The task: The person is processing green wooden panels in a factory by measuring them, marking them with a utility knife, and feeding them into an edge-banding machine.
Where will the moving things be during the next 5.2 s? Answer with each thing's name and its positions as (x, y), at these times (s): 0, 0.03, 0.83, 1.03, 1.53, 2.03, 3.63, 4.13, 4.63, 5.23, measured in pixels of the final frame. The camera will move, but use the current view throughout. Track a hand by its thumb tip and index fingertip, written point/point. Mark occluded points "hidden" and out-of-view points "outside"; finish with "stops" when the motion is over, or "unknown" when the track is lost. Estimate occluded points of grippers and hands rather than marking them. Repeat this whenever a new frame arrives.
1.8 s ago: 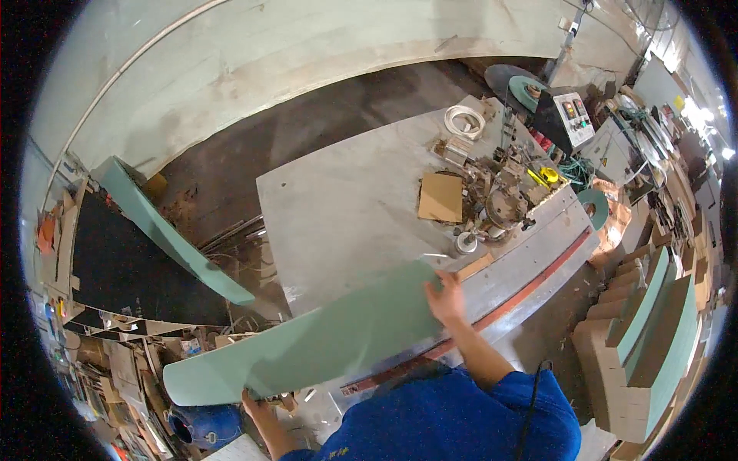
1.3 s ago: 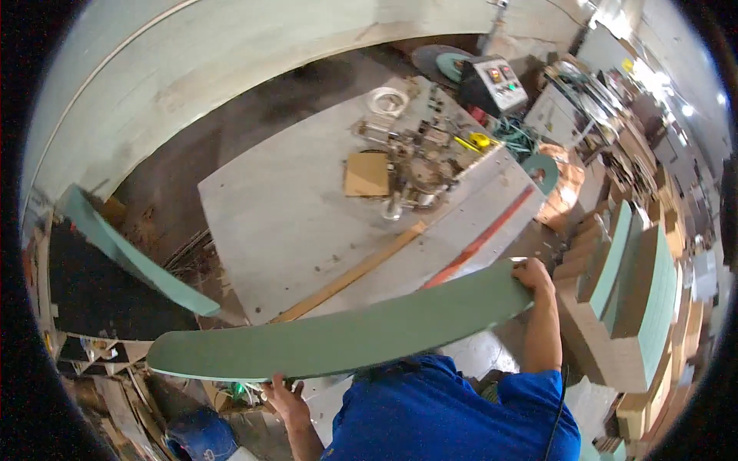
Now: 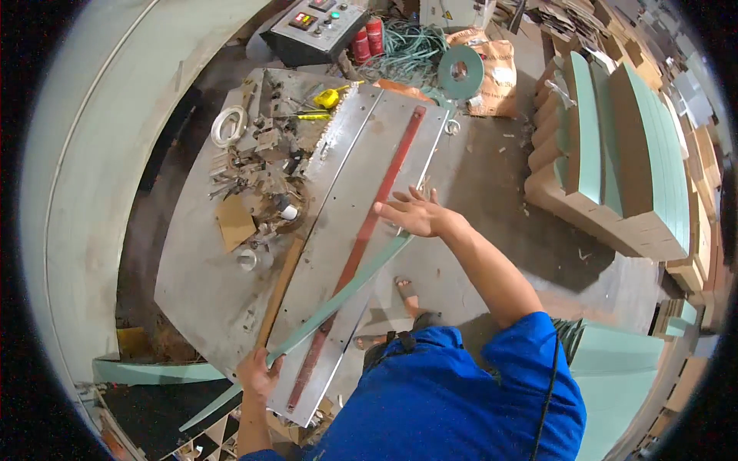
long green panel with rounded end: (317, 319) (318, 319) (287, 342) (271, 353) (264, 405) (254, 450) outside hidden (688, 328) (650, 334)
left hand: (282, 357)/(266, 356) (282, 357)/(266, 356) (286, 355)/(269, 346) (284, 348)/(265, 336) (259, 417)/(265, 407) (297, 444)/(298, 437) (526, 380)/(540, 367) (630, 288)/(659, 273) (706, 244)/(709, 225) (623, 315)/(621, 309)
right hand: (373, 210)/(385, 197) (372, 210)/(385, 194) (367, 226)/(377, 204) (333, 288)/(326, 260) (339, 358)/(322, 342) (297, 379)/(300, 370) outside unknown

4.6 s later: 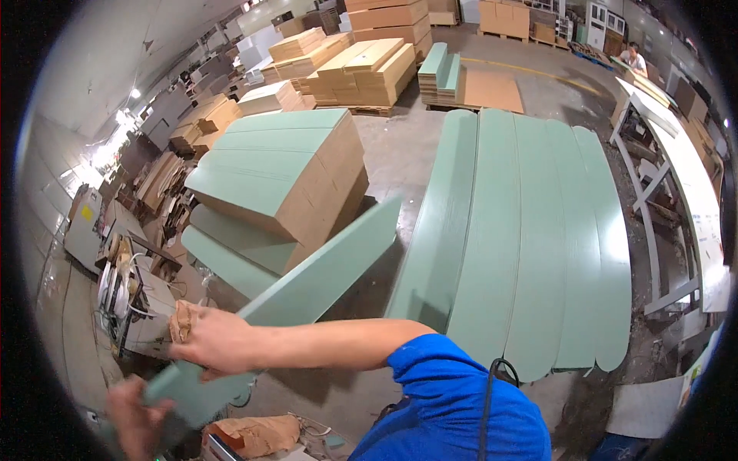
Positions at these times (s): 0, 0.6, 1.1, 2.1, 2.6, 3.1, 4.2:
long green panel with rounded end: (283, 305) (405, 211) (432, 203) (436, 209) (409, 233) hidden hidden
left hand: (156, 405)/(145, 392) (373, 281)/(367, 283) (384, 313)/(377, 318) (406, 320)/(387, 322) (370, 368)/(370, 366) (244, 335)/(263, 328) outside
right hand: (209, 377)/(172, 343) (417, 254)/(428, 251) (447, 212)/(459, 211) (469, 272)/(476, 263) (403, 276)/(407, 267) (238, 348)/(233, 343) (206, 444)/(203, 446)

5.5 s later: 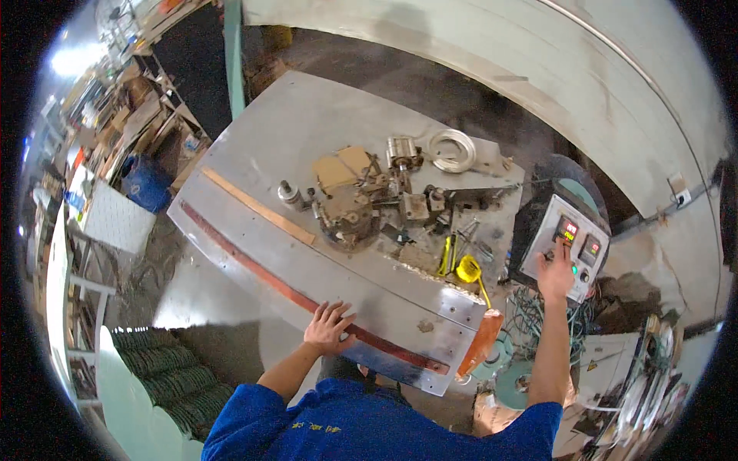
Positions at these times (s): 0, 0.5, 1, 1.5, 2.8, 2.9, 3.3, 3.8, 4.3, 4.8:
left hand: (352, 336)/(355, 314) (352, 334)/(355, 316) (253, 256)/(249, 238) (250, 258)/(249, 241) (251, 257)/(249, 241) (251, 256)/(249, 240) (246, 251)/(244, 236) unknown
right hand: (543, 255)/(560, 237) (377, 170)/(379, 143) (372, 179)/(377, 183) (388, 187)/(393, 187) (410, 214)/(416, 192) (438, 254)/(447, 237) (542, 274)/(555, 270) (539, 251)/(556, 243) (536, 252)/(552, 240) (534, 253)/(549, 241)

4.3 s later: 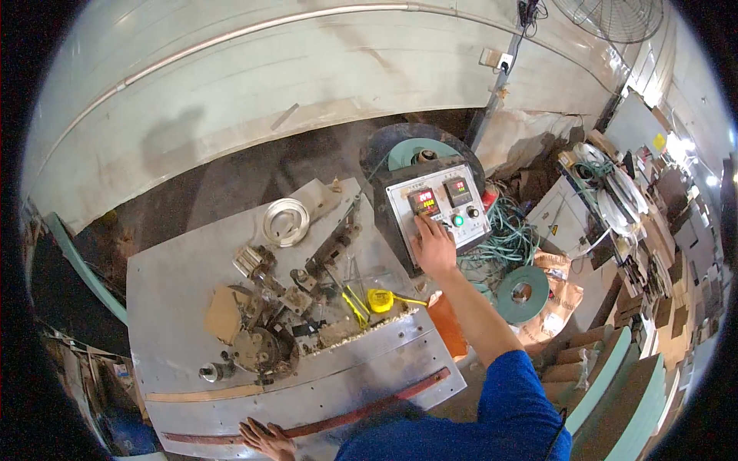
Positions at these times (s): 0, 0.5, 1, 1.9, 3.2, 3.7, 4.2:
long green panel with rounded end: (598, 377) (598, 377) (598, 377) (598, 377) (587, 439) (559, 442) outside
left hand: (267, 422)/(247, 417) (268, 419)/(246, 414) (266, 417)/(245, 412) (291, 408)/(274, 397) outside (459, 454)/(449, 448) outside
right hand: (416, 237)/(420, 216) (415, 240)/(418, 219) (420, 266)/(426, 241) outside/(493, 455) outside (518, 449)/(508, 445) (529, 425)/(514, 420)

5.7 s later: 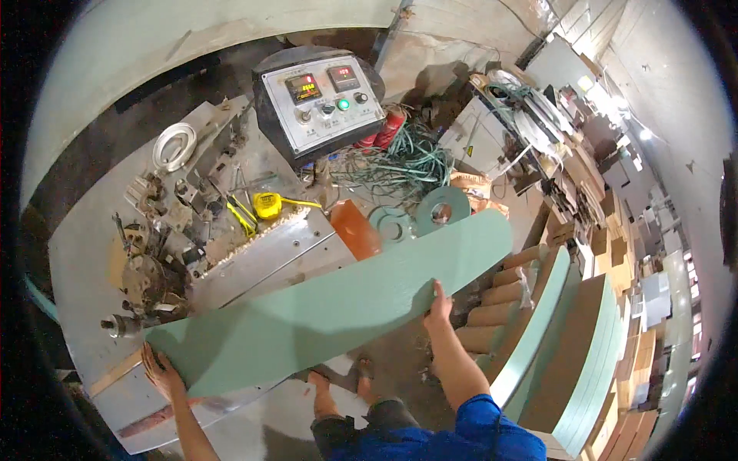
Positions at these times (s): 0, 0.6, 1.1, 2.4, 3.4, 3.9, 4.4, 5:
long green panel with rounded end: (340, 309) (293, 317) (298, 311) (276, 323) (290, 300) (282, 304) (259, 328) (237, 348)
left hand: (157, 352)/(144, 342) (172, 349)/(153, 341) (175, 346)/(154, 335) (171, 352)/(147, 344) (186, 335)/(157, 327) (176, 342)/(147, 335) (154, 356)/(129, 350) (164, 367)/(139, 349)
right hand: (439, 280)/(442, 283) (446, 253)/(465, 252) (454, 256)/(455, 255) (441, 249)/(459, 249) (454, 268)/(465, 244) (449, 261)/(462, 240) (436, 270)/(450, 265) (417, 301)/(433, 296)

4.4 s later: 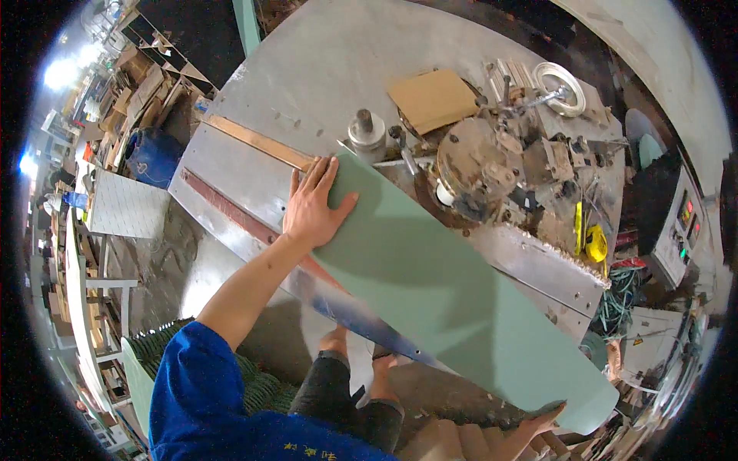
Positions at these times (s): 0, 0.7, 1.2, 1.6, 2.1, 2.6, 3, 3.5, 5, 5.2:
long green panel with rounded end: (461, 294) (427, 283) (433, 275) (426, 269) (394, 252) (376, 235) (361, 221) (338, 204) (281, 167) (265, 157)
left hand: (353, 195)/(333, 156) (347, 213)/(344, 168) (385, 323)/(418, 286) (373, 298)/(403, 260) (322, 272)/(349, 231) (296, 244)/(322, 201) (342, 280)/(373, 236) (312, 250)/(340, 208) (245, 155)/(259, 115) (245, 102)/(242, 75)
right hand: (561, 402)/(563, 408) (539, 410)/(541, 415) (532, 425)/(555, 425) (566, 428)/(596, 412) (567, 405)/(580, 393) (543, 402)/(571, 386) (521, 394)/(560, 372) (500, 389)/(544, 365) (423, 347)/(476, 324) (412, 338)/(466, 319)

